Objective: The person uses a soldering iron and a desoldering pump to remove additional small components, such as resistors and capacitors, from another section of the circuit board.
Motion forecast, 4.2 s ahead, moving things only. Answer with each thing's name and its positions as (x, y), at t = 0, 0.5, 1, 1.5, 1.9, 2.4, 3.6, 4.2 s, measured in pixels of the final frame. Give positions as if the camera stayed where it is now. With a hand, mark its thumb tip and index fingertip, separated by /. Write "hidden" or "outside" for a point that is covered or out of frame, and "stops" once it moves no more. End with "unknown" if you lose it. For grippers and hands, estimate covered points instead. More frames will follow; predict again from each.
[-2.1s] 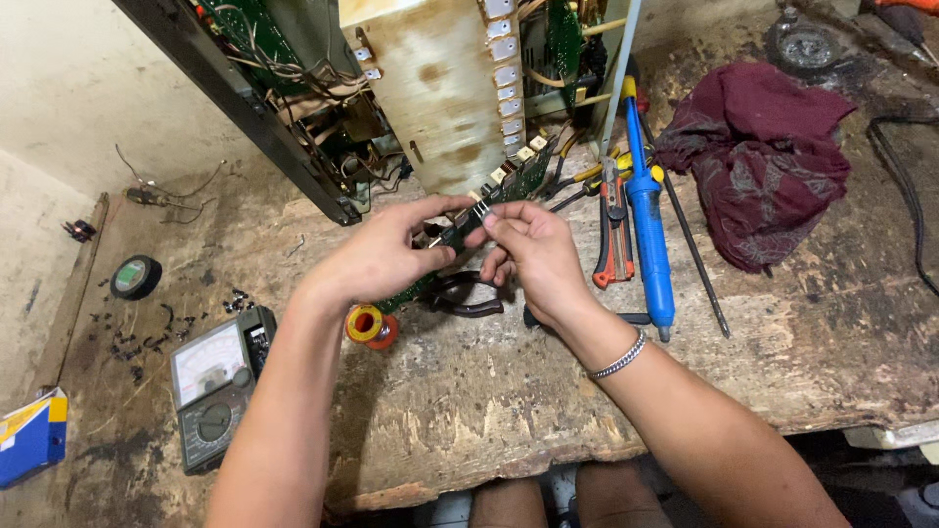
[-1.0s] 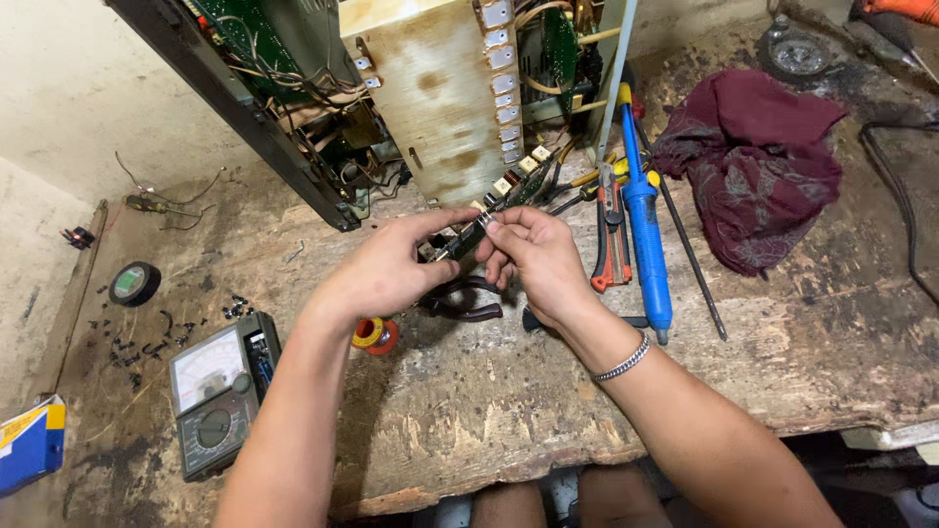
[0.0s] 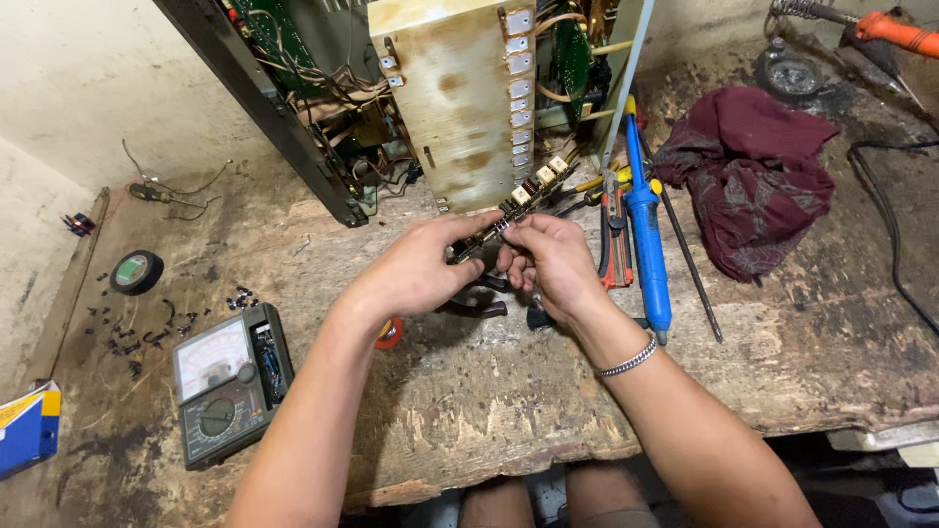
green circuit board: (496, 227) (496, 227) (497, 226) (498, 227) (505, 232) (515, 234) (497, 279) (499, 276)
left hand: (484, 266)/(498, 216) (483, 267)/(499, 216) (482, 264)/(499, 215) (484, 268)/(501, 219) (489, 275)/(506, 227) (495, 289)/(516, 237) (493, 334)/(516, 284) (507, 355)/(518, 290)
right hand: (506, 230)/(505, 236) (507, 232)/(505, 235) (505, 231)/(504, 234) (507, 232)/(506, 240) (510, 235)/(512, 245) (517, 244)/(525, 256) (549, 310)/(549, 313) (558, 320)/(549, 317)

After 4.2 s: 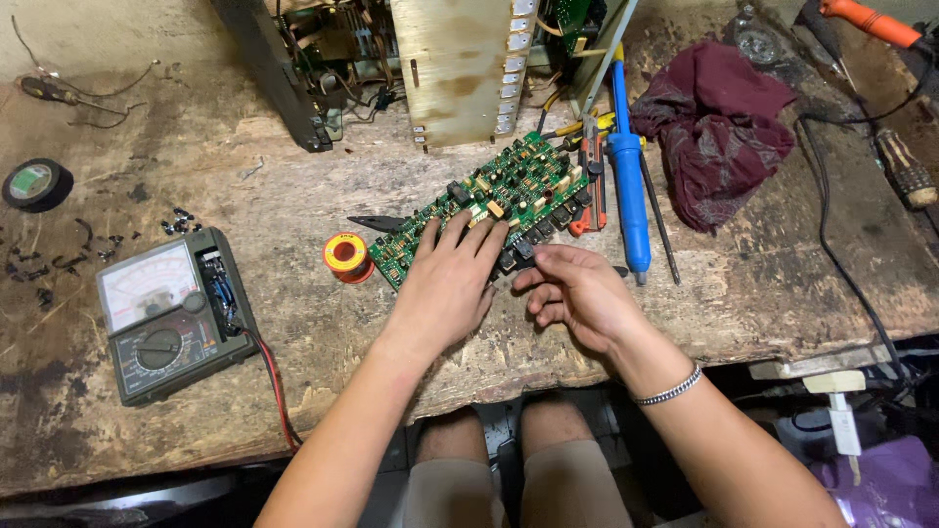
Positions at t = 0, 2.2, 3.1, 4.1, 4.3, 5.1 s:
orange solder wire spool: (348, 257) (494, 298) (507, 310) (498, 300) (497, 297) (502, 288)
orange-handled soldering iron: (848, 10) hidden (616, 258) (617, 305) stops
left hand: (488, 290)/(504, 225) (515, 309)/(482, 262) (520, 316)/(492, 289) (504, 299)/(483, 282) (505, 295)/(482, 277) (510, 289)/(486, 267)
right hand: (539, 258)/(528, 256) (866, 180)/(850, 160) (596, 287)/(604, 284) (648, 323)/(627, 299) stops

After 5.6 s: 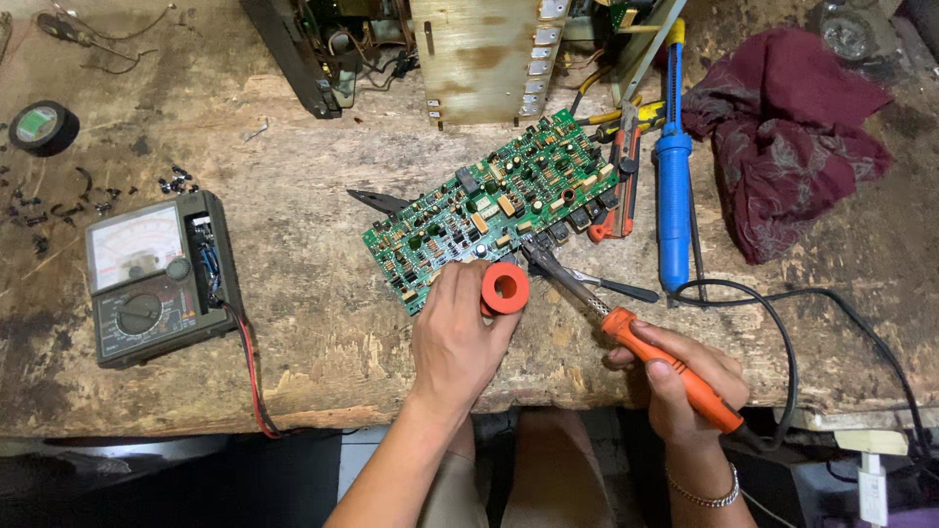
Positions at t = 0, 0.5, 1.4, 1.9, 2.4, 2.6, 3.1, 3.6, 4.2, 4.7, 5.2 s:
orange solder wire spool: (503, 290) (498, 308) (480, 314) (489, 298) (493, 295) (495, 294) (502, 290) (508, 288) (513, 280) (517, 274) (520, 267)
orange-handled soldering iron: (625, 327) (660, 338) (649, 310) (643, 349) (634, 343) (633, 341) (635, 339) (648, 336) stops
left hand: (512, 297)/(484, 268) (512, 304)/(485, 289) (490, 317)/(471, 298) (501, 303)/(472, 288) (507, 301)/(475, 283) (509, 300)/(476, 290) (517, 297)/(483, 288) (523, 290)/(489, 282) (527, 289)/(493, 277) (530, 284)/(495, 273) (536, 284)/(504, 267)
right hand: (653, 359)/(638, 324) (704, 389)/(682, 346) (627, 368)/(627, 327) (663, 369)/(651, 337) (653, 364)/(639, 333) (650, 363)/(639, 331) (654, 359)/(640, 326) (669, 357)/(657, 327) (662, 352)/(649, 323) stops

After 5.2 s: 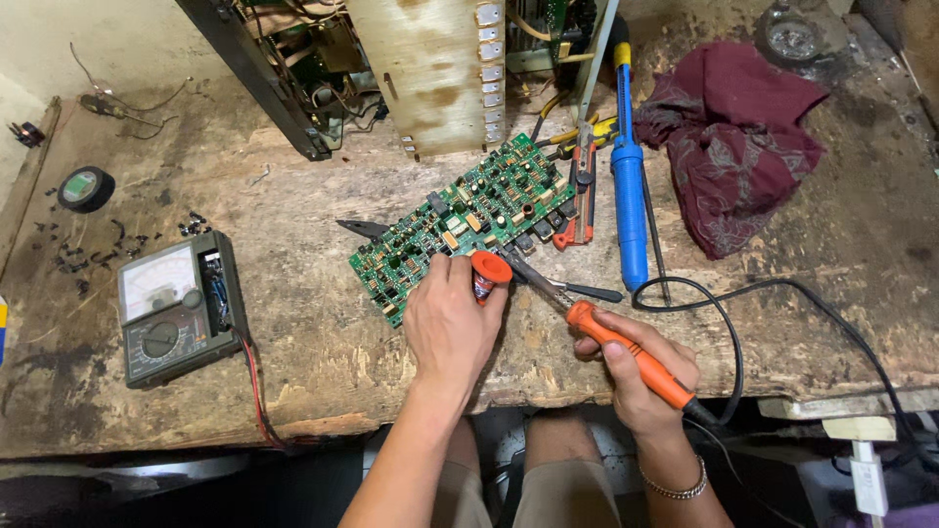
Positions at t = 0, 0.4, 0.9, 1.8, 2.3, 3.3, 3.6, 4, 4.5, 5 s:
green circuit board: (464, 227) (462, 227) (462, 227) (474, 240) (466, 231) (446, 154) stops
orange solder wire spool: (489, 274) (398, 282) (271, 267) stops
orange-handled soldering iron: (587, 318) (585, 317) (592, 318) outside outside outside stops
left hand: (502, 288)/(472, 275) (427, 282)/(391, 276) (309, 260)/(231, 235) (483, 196)/(441, 185) (473, 204)/(446, 194) (411, 148)/(409, 126) (426, 158)/(422, 136) stops
right hand: (609, 340)/(598, 314) (606, 342)/(594, 312) (616, 344)/(610, 310) outside outside/(843, 2) (531, 158)/(524, 164) (565, 140)/(526, 157) (540, 160)/(530, 165) (520, 161)/(523, 167) (516, 157)/(517, 170)

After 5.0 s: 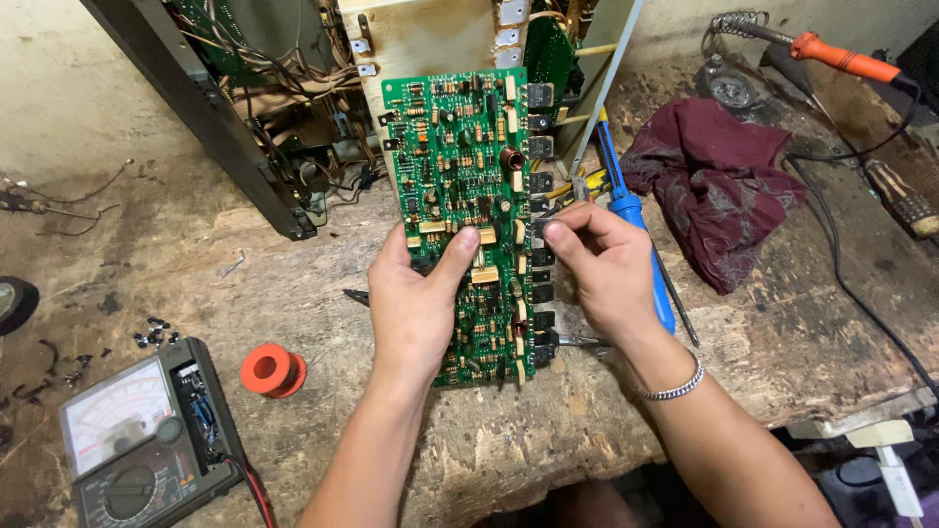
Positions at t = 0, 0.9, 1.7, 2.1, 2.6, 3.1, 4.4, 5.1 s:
green circuit board: (467, 229) (457, 225) (460, 227) (458, 227) (445, 221) (452, 223) (492, 241) (483, 234)
left hand: (476, 233)/(456, 214) (470, 226)/(450, 209) (477, 228)/(458, 214) (470, 227)/(454, 211) (452, 220)/(430, 204) (453, 221)/(433, 202) (490, 239)/(477, 213) (490, 238)/(471, 216)
right hand: (550, 223)/(551, 235) (554, 218)/(547, 223) (551, 225)/(538, 226) (549, 222)/(536, 224) (550, 223)/(527, 228) (559, 216)/(546, 208) (552, 241)/(554, 257) (561, 225)/(552, 237)

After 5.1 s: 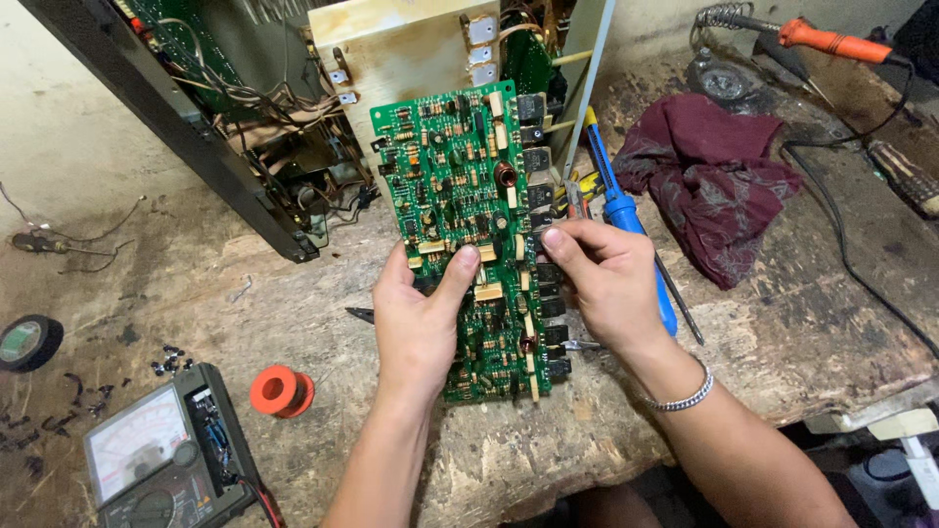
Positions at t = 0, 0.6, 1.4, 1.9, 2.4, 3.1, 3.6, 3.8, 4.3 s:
green circuit board: (469, 243) (468, 239) (434, 231) (443, 233) (478, 249) (481, 274) (395, 313) (334, 322) (313, 298)
left hand: (473, 248)/(455, 228) (480, 245)/(453, 221) (437, 235)/(417, 220) (451, 237)/(433, 221) (457, 244)/(435, 232) (447, 257)/(460, 236) (374, 273)/(442, 250) (353, 260)/(387, 273) (290, 281)/(337, 285)
right hand: (548, 229)/(539, 242) (585, 201)/(552, 226) (536, 247)/(526, 241) (562, 219)/(536, 215) (577, 241)/(540, 239) (578, 294)/(542, 296) (580, 300)/(538, 291) (574, 296)/(538, 287) (551, 295)/(557, 311)

